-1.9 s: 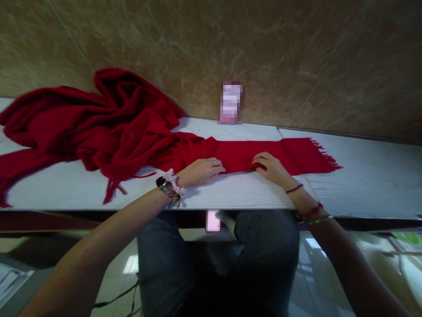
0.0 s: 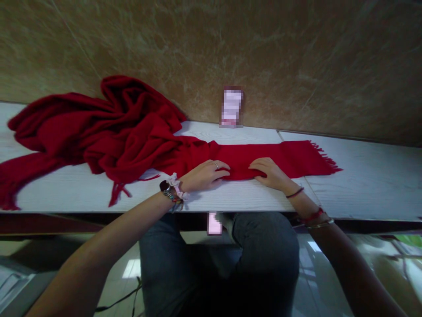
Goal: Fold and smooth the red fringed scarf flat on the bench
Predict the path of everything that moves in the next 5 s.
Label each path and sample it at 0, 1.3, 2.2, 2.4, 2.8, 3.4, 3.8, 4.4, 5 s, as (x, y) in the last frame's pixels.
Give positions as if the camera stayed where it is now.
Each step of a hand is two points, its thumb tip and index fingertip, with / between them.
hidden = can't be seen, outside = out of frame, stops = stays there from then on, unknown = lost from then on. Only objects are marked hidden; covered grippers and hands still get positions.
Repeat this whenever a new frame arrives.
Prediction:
left hand: (223, 178)/(229, 177) (225, 181)/(234, 174) (226, 182)/(233, 174) (225, 181)/(233, 174) (223, 181)/(232, 173) (220, 176)/(226, 176) (216, 172)/(223, 170) (220, 182)/(230, 175) (218, 179)/(229, 178)
right hand: (255, 175)/(247, 171) (257, 174)/(248, 173) (257, 174)/(248, 173) (257, 173)/(249, 172) (253, 176)/(243, 174) (250, 174)/(244, 174) (248, 173)/(244, 177) (246, 178)/(236, 172) (248, 176)/(240, 175)

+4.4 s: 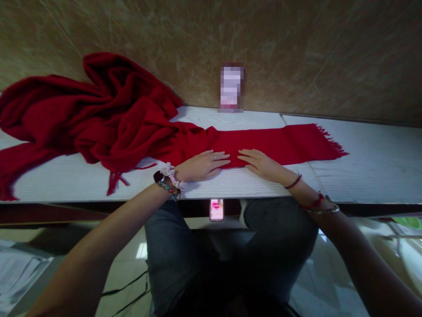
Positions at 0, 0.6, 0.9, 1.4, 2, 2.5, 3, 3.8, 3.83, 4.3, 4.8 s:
left hand: (220, 169)/(230, 162) (217, 166)/(229, 165) (215, 168)/(229, 168) (227, 164)/(230, 161) (226, 167)/(227, 162) (222, 164)/(227, 165) (222, 165)/(228, 167) (223, 166)/(229, 169) stops
right hand: (246, 165)/(236, 159) (248, 162)/(241, 162) (247, 168)/(237, 167) (244, 170)/(238, 165) (240, 161)/(240, 164) (241, 163)/(239, 166) (241, 167)/(238, 170) (243, 167)/(238, 170) (242, 167)/(238, 171) (240, 172)/(233, 169) (239, 161)/(237, 143)

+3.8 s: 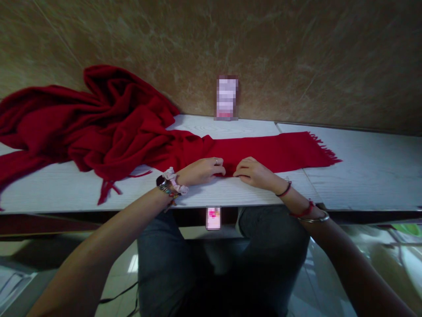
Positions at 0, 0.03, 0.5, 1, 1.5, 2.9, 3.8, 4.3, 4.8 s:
red fringed scarf: (208, 147) (208, 147) (209, 147) (209, 147) (207, 145) (205, 150) (198, 154) (203, 149) (204, 150)
left hand: (218, 174)/(225, 176) (219, 174)/(225, 176) (222, 176)/(225, 177) (219, 176)/(223, 166) (225, 156)/(226, 150) (227, 156)/(220, 143) (208, 136)/(203, 126) (221, 151)/(220, 141) (222, 155)/(222, 144)
right hand: (238, 175)/(233, 178) (238, 175)/(234, 178) (236, 180)/(229, 177) (235, 169)/(233, 151) (233, 170)/(228, 155) (256, 144)/(259, 136) (227, 121)/(229, 108) (232, 149)/(230, 139) (258, 145)/(258, 137)

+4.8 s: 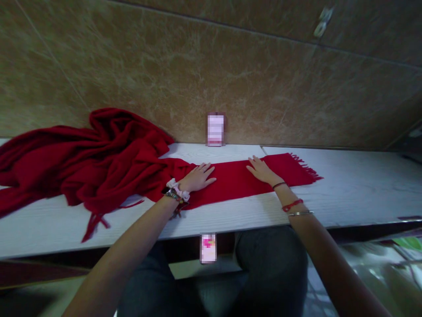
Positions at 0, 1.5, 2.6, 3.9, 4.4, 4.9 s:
left hand: (214, 179)/(214, 169) (221, 194)/(222, 192) (222, 197)/(220, 195) (224, 199)/(226, 180) (225, 202)/(225, 178) (226, 202)/(226, 198)
right hand: (247, 168)/(247, 160) (241, 189)/(238, 190) (245, 189)/(239, 190) (240, 197)/(235, 181) (239, 195)/(233, 183) (244, 192)/(235, 192)

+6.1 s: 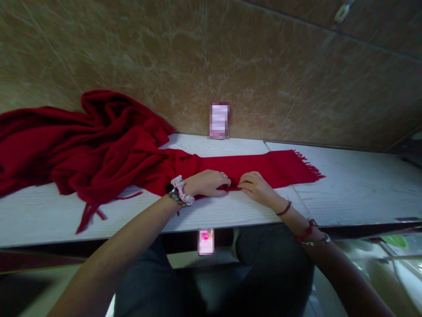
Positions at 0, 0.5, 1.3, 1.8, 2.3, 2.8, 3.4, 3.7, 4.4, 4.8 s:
left hand: (227, 191)/(226, 190) (224, 186)/(224, 188) (225, 189)/(227, 180) (225, 191)/(221, 169) (224, 188)/(218, 163) (217, 173)/(211, 161) (216, 172)/(210, 161) (215, 173)/(210, 161) (194, 190)/(207, 187) (202, 188)/(207, 187)
right hand: (240, 188)/(237, 189) (244, 184)/(240, 187) (243, 189)/(237, 189) (242, 186)/(234, 179) (239, 174)/(234, 164) (240, 165)/(236, 157) (227, 181)/(225, 168) (230, 187)/(226, 174) (226, 192)/(219, 191) (225, 186)/(223, 188)

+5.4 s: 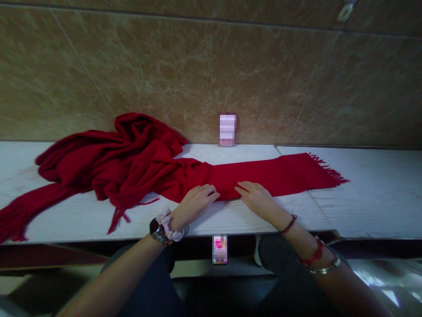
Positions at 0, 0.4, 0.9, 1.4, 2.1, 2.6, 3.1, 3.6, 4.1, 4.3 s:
right hand: (242, 195)/(234, 189) (246, 195)/(232, 187) (245, 197)/(231, 190) (245, 196)/(234, 189) (233, 192)/(230, 180) (230, 203)/(225, 196) (233, 192)/(230, 196) (232, 203)/(229, 203) (230, 193)/(225, 188) (229, 192)/(225, 186)

